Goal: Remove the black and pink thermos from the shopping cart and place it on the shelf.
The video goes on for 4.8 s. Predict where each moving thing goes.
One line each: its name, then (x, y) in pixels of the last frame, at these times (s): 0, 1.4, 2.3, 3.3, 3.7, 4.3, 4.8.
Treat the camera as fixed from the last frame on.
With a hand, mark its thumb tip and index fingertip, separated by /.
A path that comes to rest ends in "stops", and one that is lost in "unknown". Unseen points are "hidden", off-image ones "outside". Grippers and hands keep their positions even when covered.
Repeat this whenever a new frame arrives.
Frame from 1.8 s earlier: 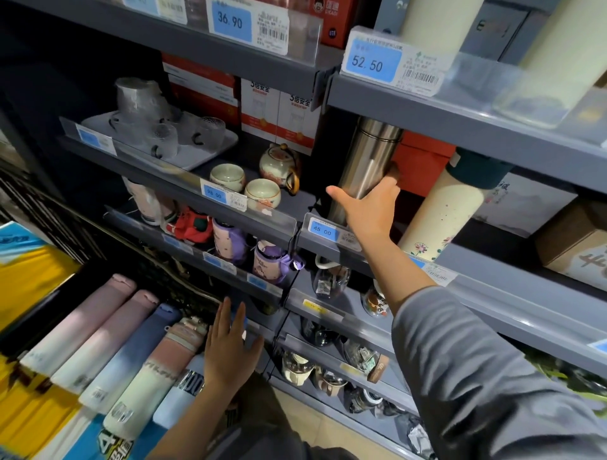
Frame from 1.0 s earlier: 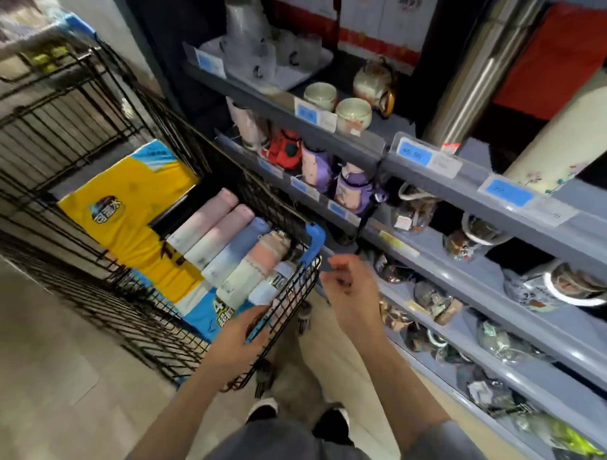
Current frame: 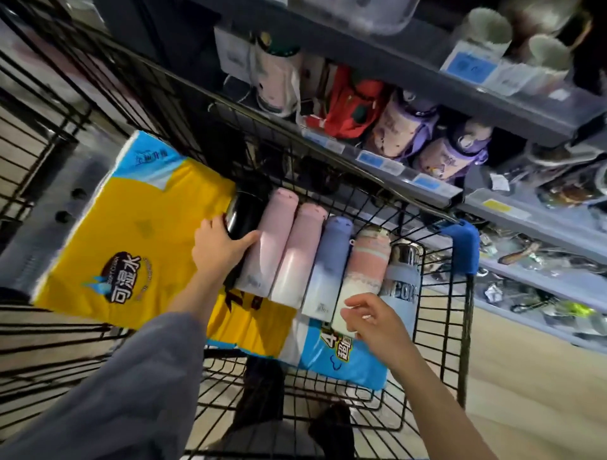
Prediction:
black thermos: (243, 226) (148, 284) outside outside outside outside outside
pink gradient thermos: (268, 242) (264, 236) outside outside outside outside outside
left hand: (259, 229)/(220, 219) (117, 264)/(185, 266) outside/(401, 451) outside outside outside outside
right hand: (338, 310)/(340, 307) (233, 224)/(276, 228) outside/(521, 412) outside outside outside outside

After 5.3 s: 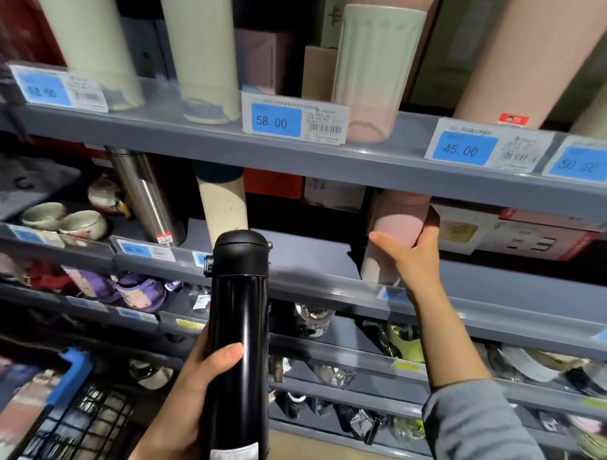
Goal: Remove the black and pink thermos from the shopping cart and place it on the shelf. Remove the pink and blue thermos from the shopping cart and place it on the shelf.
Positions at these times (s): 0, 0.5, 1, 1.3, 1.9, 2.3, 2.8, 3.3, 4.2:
black thermos: (238, 349) (234, 349) (305, 339) (299, 320) (289, 248) (294, 226) (303, 224) stops
left hand: (246, 367)/(250, 323) (242, 382)/(251, 319) (298, 337)/(317, 298) (275, 305)/(282, 274) (227, 305)/(193, 248) (226, 308)/(194, 249) (227, 306)/(195, 250) (222, 310)/(195, 249) (173, 407)/(175, 368)
right hand: (373, 233)/(408, 226) (389, 251)/(425, 228) (296, 321)/(299, 299) (286, 300)/(299, 280) (292, 207)/(312, 207) (298, 194)/(323, 197) (280, 209)/(320, 203) (280, 211)/(318, 211) (233, 425)/(236, 413)

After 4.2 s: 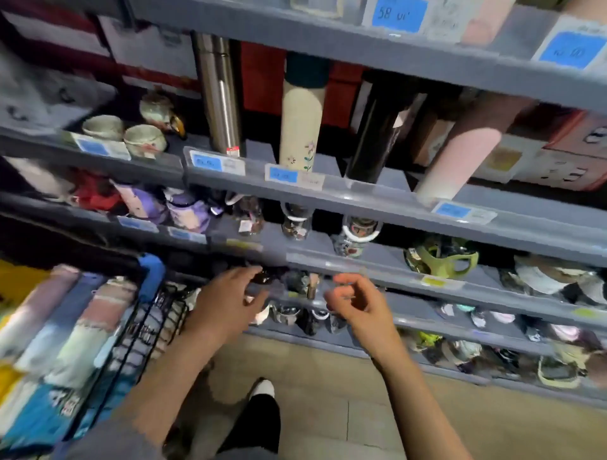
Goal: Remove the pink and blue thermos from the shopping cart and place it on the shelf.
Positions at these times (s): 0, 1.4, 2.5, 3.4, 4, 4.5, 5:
pink gradient thermos: (36, 311) (32, 298) outside outside outside (450, 347) (506, 230)
blue gradient thermos: (61, 324) (61, 324) (72, 308) (35, 394) outside outside outside
left hand: (267, 286)/(260, 260) (49, 317)/(30, 310) outside outside outside unknown
right hand: (328, 296)/(331, 285) (9, 378)/(24, 369) (39, 305)/(103, 297) outside/(65, 349) outside outside outside/(600, 204)

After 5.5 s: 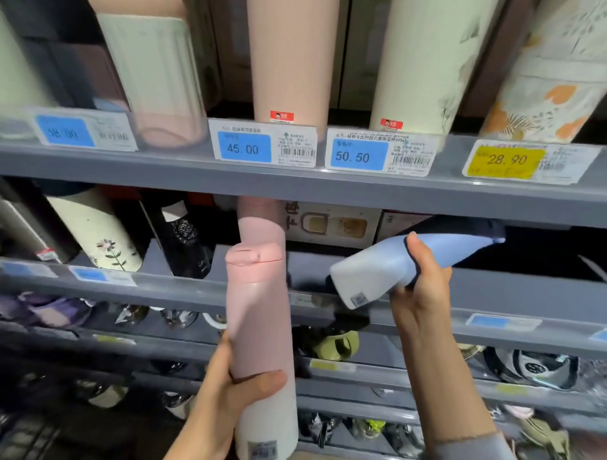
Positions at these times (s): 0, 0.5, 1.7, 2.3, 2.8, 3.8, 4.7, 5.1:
pink gradient thermos: (261, 351) (268, 345) (309, 333) (375, 331) (338, 291) (344, 246) (335, 247) (316, 245)
blue gradient thermos: (415, 258) (438, 250) (435, 258) stops
left hand: (292, 433)/(276, 322) (294, 383)/(280, 321) (328, 376)/(311, 312) (382, 401)/(367, 321) (256, 309)/(246, 280) (256, 310)/(233, 282) (255, 309)/(231, 278) (259, 311)/(235, 275)
right hand: (404, 238)/(423, 237) (418, 238)/(464, 234) (412, 266)/(442, 242) (342, 365)/(358, 318) (324, 296)/(333, 272) (329, 230)/(357, 222) (319, 252)/(350, 235) (327, 300)/(368, 267)

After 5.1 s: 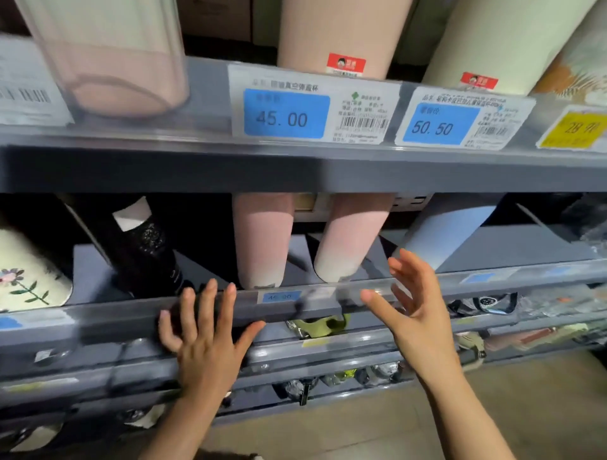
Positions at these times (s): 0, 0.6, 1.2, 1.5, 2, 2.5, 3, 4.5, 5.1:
left hand: (258, 315)/(224, 280) outside outside outside outside outside outside unknown
right hand: (364, 298)/(391, 250) outside outside outside outside outside outside outside outside

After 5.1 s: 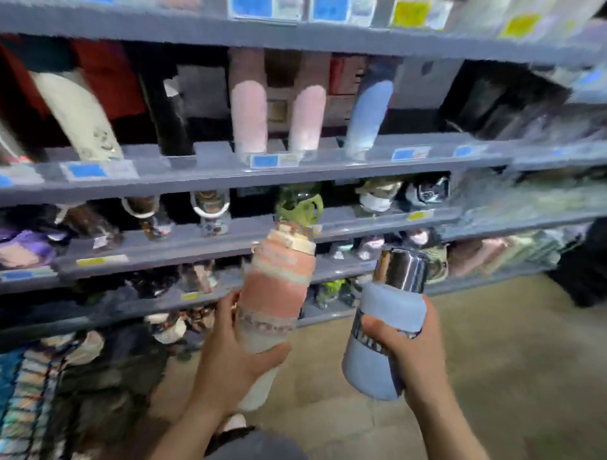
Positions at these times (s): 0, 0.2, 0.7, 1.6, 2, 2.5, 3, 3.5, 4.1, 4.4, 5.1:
peach and cream thermos: (270, 308) (349, 271) (435, 171) (432, 151) (448, 141) (447, 141) (474, 121) (450, 104) (435, 106) (426, 108) (427, 108)
light blue thermos with steel cap: (387, 322) (474, 300) (544, 172) (482, 109) (476, 111) (483, 111) stops
left hand: (296, 352)/(248, 283) (368, 319)/(327, 255) (451, 208)/(421, 166) (445, 171)/(414, 144) (456, 169)/(438, 138) (456, 172)/(438, 138) (490, 148)/(463, 112) (400, 169)/(388, 143) (397, 171)/(384, 149) (391, 182)/(386, 148) (392, 168)/(385, 147)
right hand: (366, 329)/(386, 294) (453, 296)/(484, 275) (529, 165)/(553, 157) (477, 92)/(489, 98) (459, 113)/(479, 106) (473, 121)/(493, 102) (472, 127)/(445, 126) (453, 95)/(441, 92) (431, 114)/(418, 103) (414, 122)/(416, 107) (442, 123)/(444, 105)

